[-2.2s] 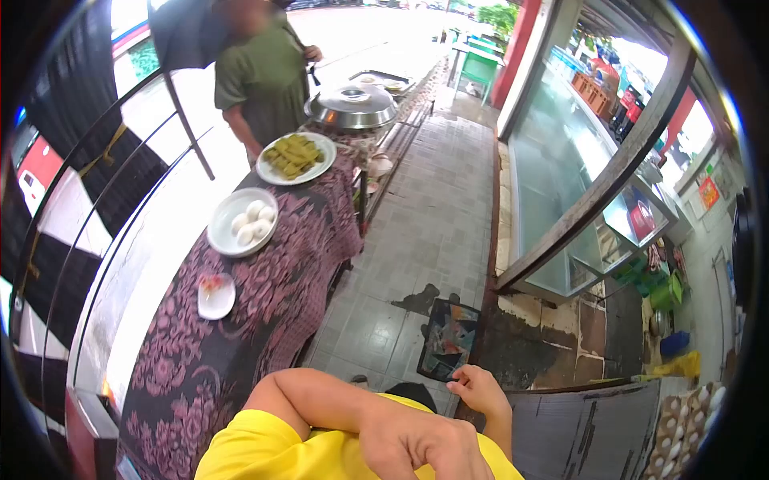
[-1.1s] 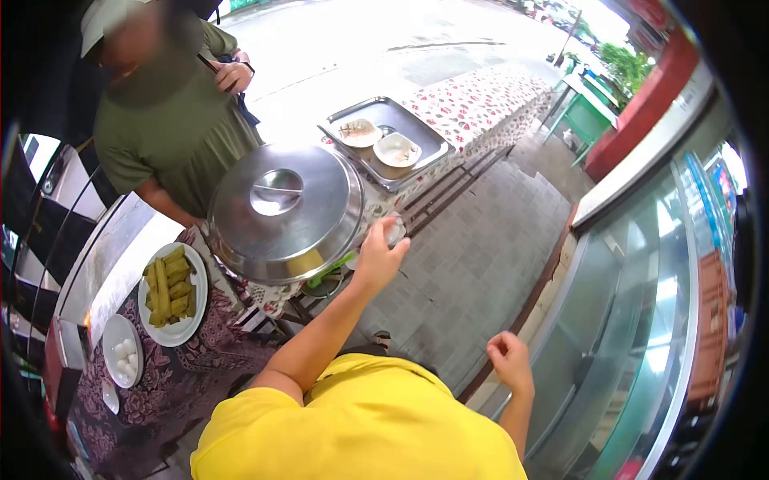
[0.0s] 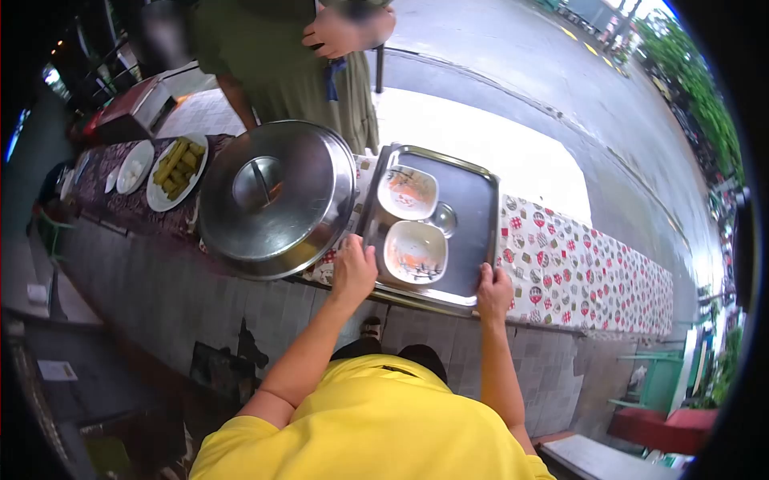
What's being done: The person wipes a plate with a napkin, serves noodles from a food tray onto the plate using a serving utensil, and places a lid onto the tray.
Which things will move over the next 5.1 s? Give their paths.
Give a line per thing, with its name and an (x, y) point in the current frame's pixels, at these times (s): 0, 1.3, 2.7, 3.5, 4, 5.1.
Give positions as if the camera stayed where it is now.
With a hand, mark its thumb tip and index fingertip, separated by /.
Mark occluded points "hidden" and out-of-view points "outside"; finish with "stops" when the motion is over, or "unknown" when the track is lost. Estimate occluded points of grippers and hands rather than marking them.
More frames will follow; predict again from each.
rectangular steel tray lid: (437, 224) (542, 272) (512, 265) (494, 281) (557, 217) (510, 266)
small square patterned dish: (416, 252) (416, 252) (510, 285) (523, 261) (585, 228) (555, 244)
small square patterned dish: (407, 192) (407, 192) (407, 192) (511, 280) hidden hidden
left hand: (371, 248)/(362, 243) (497, 306)/(488, 300) (447, 313)/(443, 310) (438, 308)/(433, 297) (553, 284)/(558, 267) (557, 336)/(559, 332)
right hand: (488, 265)/(490, 282) (572, 307)/(572, 319) (539, 275)/(540, 271) (542, 264)/(540, 266) (580, 242)/(575, 227) (566, 248)/(559, 246)

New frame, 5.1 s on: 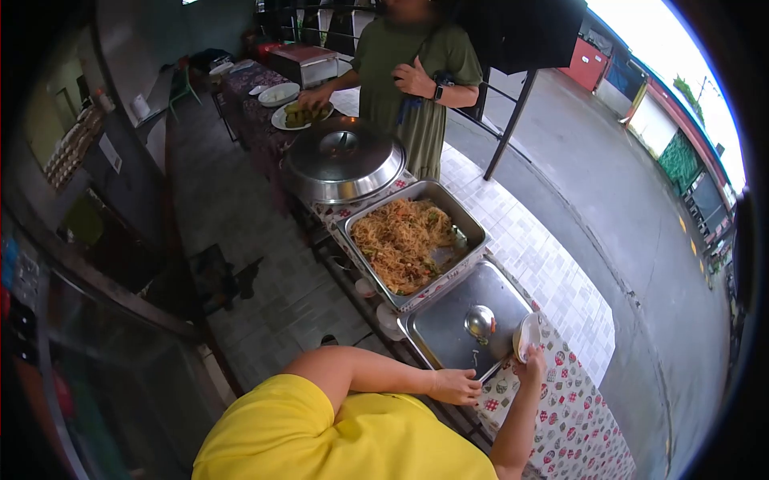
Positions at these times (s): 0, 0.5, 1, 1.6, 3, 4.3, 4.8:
small square patterned dish: (526, 337) (512, 371) (422, 332) (481, 354) (527, 388) stops
left hand: (466, 400)/(471, 398) (422, 354)/(423, 347) (382, 315)/(389, 314) (448, 353)/(459, 349) (400, 359)/(397, 367) (223, 221)/(219, 230) (242, 128)/(250, 111)
right hand: (532, 343)/(528, 340) (527, 372)/(521, 376) (441, 330)/(438, 337) (491, 357)/(500, 356) (561, 402)/(567, 403) (221, 179)/(223, 180) (240, 166)/(242, 168)

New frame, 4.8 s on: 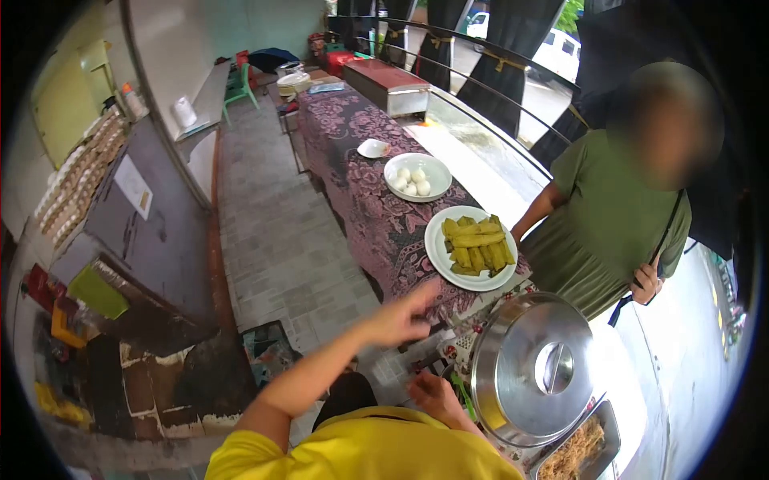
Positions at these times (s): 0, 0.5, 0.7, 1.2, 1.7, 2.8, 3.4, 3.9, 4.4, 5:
left hand: (429, 331)/(435, 284) (389, 138)/(409, 150) (411, 213)/(423, 229) (412, 273)/(409, 271) (388, 252)/(394, 259) (255, 211)/(256, 229) (315, 138)/(308, 79) (260, 203)/(270, 209) (248, 132)/(251, 129) (238, 185)/(244, 197)
right hand: (411, 389)/(412, 388) (386, 314)/(390, 316) (380, 305)/(385, 308) (391, 326)/(393, 332) (397, 336)/(401, 339) (375, 317)/(379, 323) (374, 316)/(378, 324) (371, 314)/(376, 322) stops

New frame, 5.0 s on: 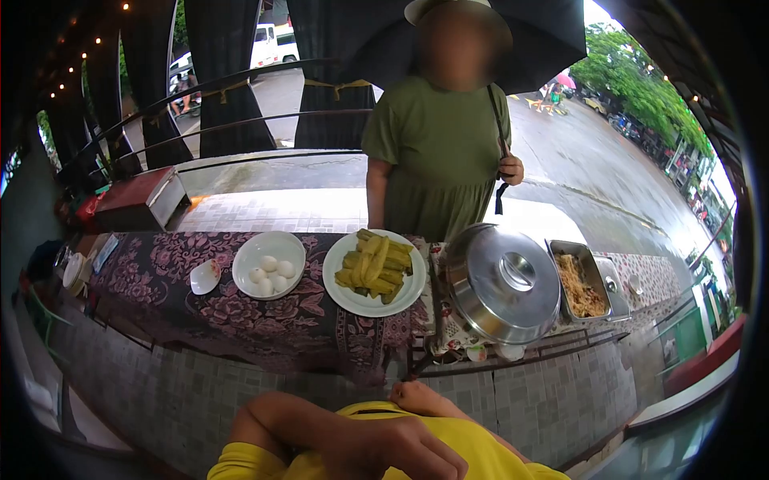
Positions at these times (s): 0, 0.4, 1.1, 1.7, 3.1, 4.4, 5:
left hand: outside outside outside outside (385, 408)/(382, 410) (328, 428)/(331, 432) (369, 421)/(371, 427)
right hand: (389, 397)/(395, 396) (390, 395)/(396, 394) (390, 393)/(396, 392) (389, 393)/(395, 392) (421, 425)/(415, 421) (451, 430)/(454, 429) (453, 436)/(456, 435)

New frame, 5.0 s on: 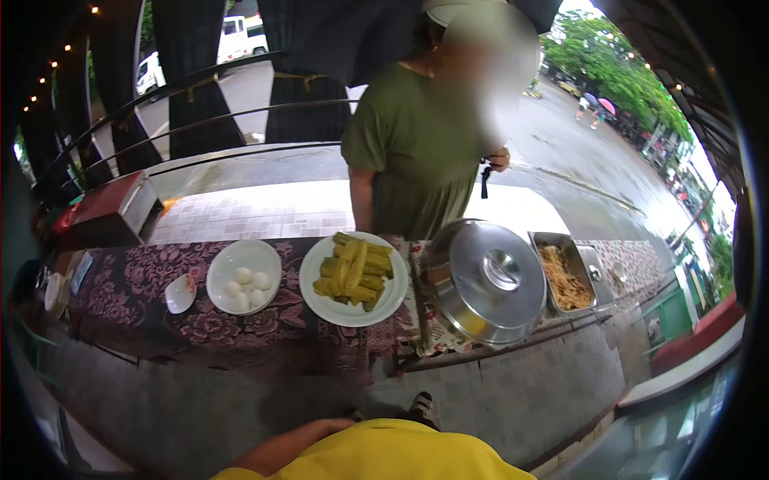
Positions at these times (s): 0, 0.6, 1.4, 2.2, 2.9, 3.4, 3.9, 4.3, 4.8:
left hand: (361, 428)/(364, 432) (466, 441)/(453, 443) (519, 453)/(506, 450) (544, 391)/(530, 393) (679, 353)/(673, 354) (695, 349)/(694, 347) (703, 347)/(701, 346) (697, 360)/(693, 361) (693, 358)/(689, 361)
right hand: (447, 435)/(449, 432) (483, 446)/(476, 451) (537, 450)/(529, 456) (553, 390)/(549, 395) (567, 395)/(566, 398) (567, 396)/(566, 398) (566, 392)/(564, 392) (572, 389)/(570, 390) (572, 391)/(571, 391)

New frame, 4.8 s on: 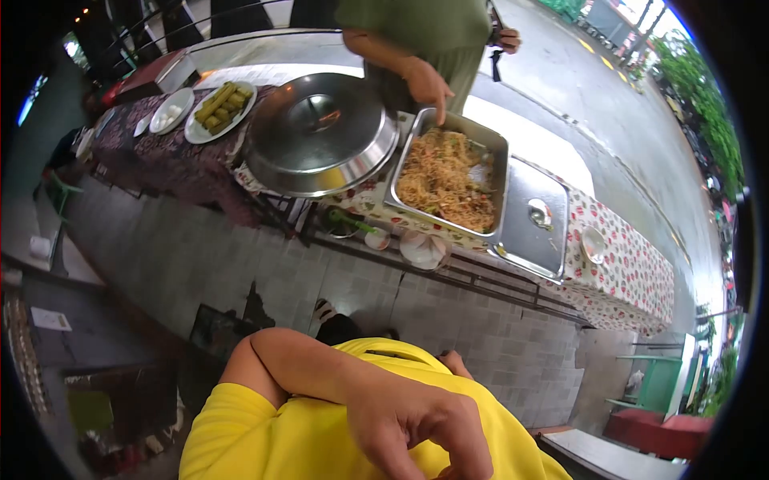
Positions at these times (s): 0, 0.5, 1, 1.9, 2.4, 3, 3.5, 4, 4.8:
white bowl with colored print: hidden hidden hidden (406, 244) (411, 244) (371, 327) (250, 302) (161, 231) (88, 211)
left hand: outside (242, 432)/(255, 431) (351, 298)/(362, 303) (366, 342)/(352, 333) (364, 337)/(352, 329) (353, 332)/(350, 335) (238, 304)/(242, 298) (153, 232)/(157, 232) (82, 207)/(84, 210)
right hand: (435, 357)/(439, 358) (416, 328)/(420, 329) (382, 326)/(385, 327) (409, 246)/(409, 240) (412, 243)/(409, 236) (380, 307)/(380, 308) (241, 288)/(244, 291) (153, 211)/(157, 219) (86, 207)/(91, 209)

